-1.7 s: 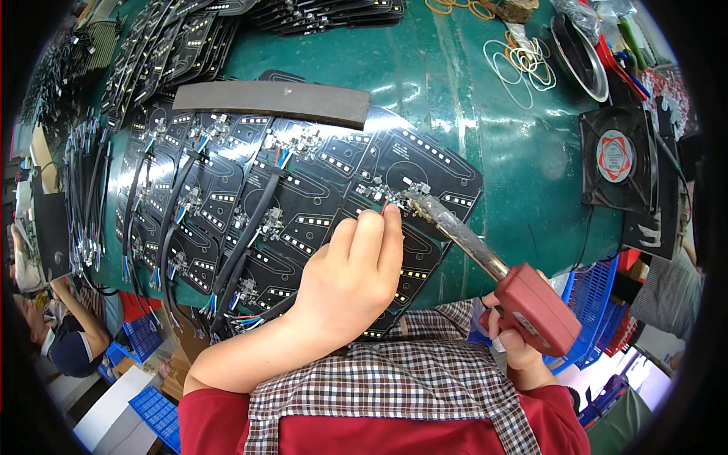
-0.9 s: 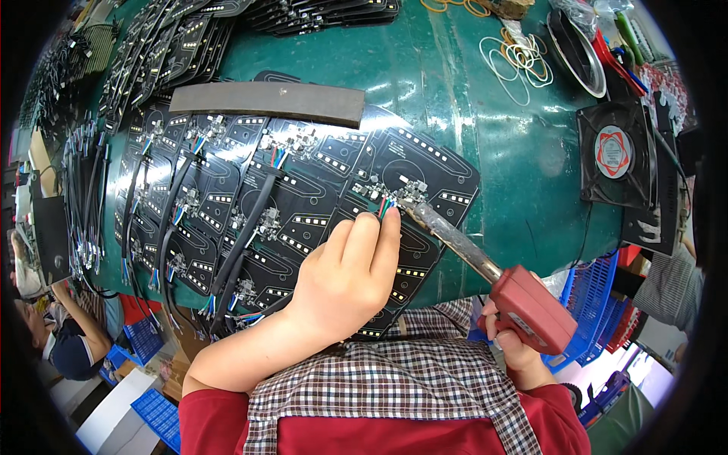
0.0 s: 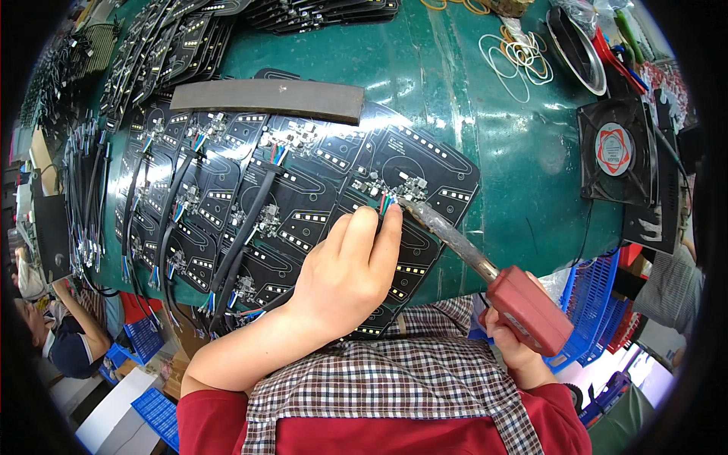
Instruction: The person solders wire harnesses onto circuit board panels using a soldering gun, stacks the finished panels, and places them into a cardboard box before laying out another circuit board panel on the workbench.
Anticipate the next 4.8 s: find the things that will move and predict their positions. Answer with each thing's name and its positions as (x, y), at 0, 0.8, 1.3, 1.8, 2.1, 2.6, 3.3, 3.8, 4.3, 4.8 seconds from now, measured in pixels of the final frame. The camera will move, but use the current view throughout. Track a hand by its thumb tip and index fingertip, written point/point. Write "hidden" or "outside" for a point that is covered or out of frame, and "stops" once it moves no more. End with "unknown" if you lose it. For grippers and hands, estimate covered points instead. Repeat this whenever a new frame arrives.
red soldering gun: (518, 301) (517, 298) (519, 300) (533, 300) (528, 289) (524, 288) (587, 283) (624, 322) (317, 72) (508, 100)
long dark metal bar: (268, 97) (268, 97) (268, 97) (268, 97) (268, 97) (268, 97) (268, 97) (268, 97) (258, 75) (432, 59)
black circuit board panel with wires: (150, 187) (150, 187) (150, 187) (150, 187) (150, 187) (150, 187) (150, 187) (150, 187) (150, 187) (128, 174)
left hand: (375, 245)/(389, 208) (374, 240)/(384, 205) (372, 251)/(393, 208) (377, 241)/(387, 210) (373, 239)/(383, 201) (374, 242)/(382, 203) (306, 320)/(294, 280) (349, 300)/(385, 280) (157, 251)/(110, 234) (98, 218)/(97, 206)
right hand: (480, 326)/(491, 296) (481, 326)/(494, 290) (481, 329)/(492, 291) (488, 322)/(489, 297) (496, 325)/(506, 272) (491, 329)/(502, 273) (564, 336)/(570, 259) (582, 364)/(622, 287) (367, 109)/(305, 33) (517, 130)/(530, 59)

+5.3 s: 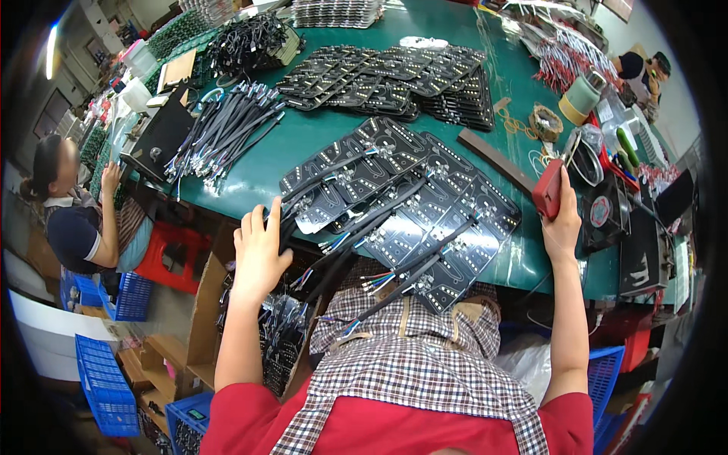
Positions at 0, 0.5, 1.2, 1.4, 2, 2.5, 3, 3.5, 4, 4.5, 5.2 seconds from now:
red soldering gun: (549, 187) (552, 188) (562, 186) (567, 184) (575, 187) (571, 187) (564, 188) (556, 192) (555, 192) (563, 188) (561, 189)
black circuit board panel with wires: (347, 173) (348, 133) (408, 178) (425, 211) (200, 314) (225, 291) (246, 302) (234, 305) (234, 305) (245, 295) (238, 294)
black circuit board panel with wires: (370, 193) (368, 156) (449, 199) (434, 218) (212, 327) (230, 296) (252, 306) (240, 309) (240, 309) (250, 299) (243, 299)
black circuit board panel with wires: (415, 213) (415, 213) (434, 227) (439, 230) (231, 336) (237, 302) (261, 310) hidden hidden hidden hidden
black circuit board panel with wires: (464, 245) (464, 245) (464, 245) (451, 245) (232, 360) (240, 309) (266, 314) hidden hidden hidden hidden
left hand: (284, 249)/(274, 200) (268, 209)/(282, 187) (372, 259)/(352, 214) (389, 308)/(364, 246) (160, 374)/(133, 321) (193, 308)/(189, 285) (250, 315)/(256, 288) (260, 291)/(257, 275) (283, 291)/(284, 273) (251, 314)/(227, 288) (226, 307)/(219, 293)
right hand: (547, 208)/(566, 168) (550, 212)/(570, 170) (555, 209)/(581, 171) (560, 206)/(580, 166) (564, 192)/(587, 168) (562, 195)/(584, 170) (559, 202)/(575, 170) (557, 214)/(567, 175) (556, 205)/(566, 173) stops

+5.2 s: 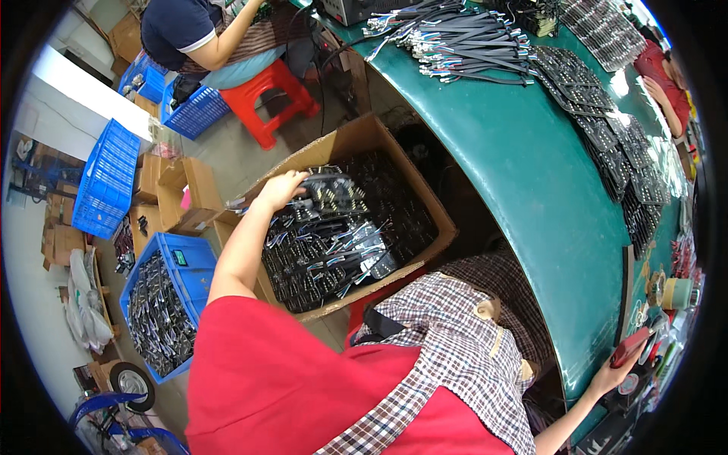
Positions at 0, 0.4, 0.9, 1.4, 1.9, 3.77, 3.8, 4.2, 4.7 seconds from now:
black circuit board panel with wires: (330, 191) (336, 179) (337, 180) (349, 161) (343, 128) (333, 190) stops
black circuit board panel with wires: (332, 199) (336, 190) (338, 189) (349, 174) (348, 147) (336, 203) stops
left hand: (305, 193)/(308, 173) (312, 173)/(313, 159) (310, 188)/(311, 175) (306, 174)/(309, 169) (287, 153)/(291, 158) (310, 207)/(303, 195) (313, 204)/(305, 191) (317, 217)/(308, 202) (314, 216)/(306, 203)

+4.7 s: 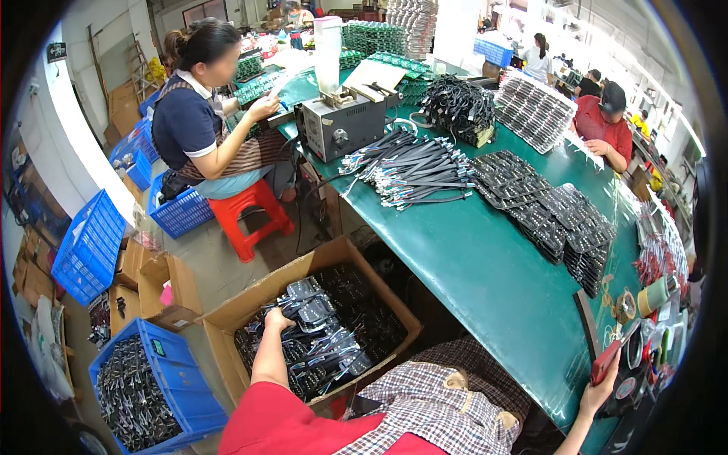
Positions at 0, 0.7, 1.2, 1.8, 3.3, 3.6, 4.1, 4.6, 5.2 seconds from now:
red soldering gun: (606, 361) (605, 367) (607, 363) hidden (531, 239) stops
black circuit board panel with wires: (307, 301) (301, 317) stops
left hand: (293, 324)/(285, 313) (283, 297)/(276, 289) (497, 256)/(509, 234) (511, 279)/(520, 261) (511, 283)/(509, 280) stops
right hand: (598, 381)/(620, 350) (595, 379)/(621, 358) (597, 376)/(618, 355) (603, 371)/(621, 354) (523, 251)/(545, 225) (520, 249)/(543, 224) (518, 248)/(542, 225) unknown

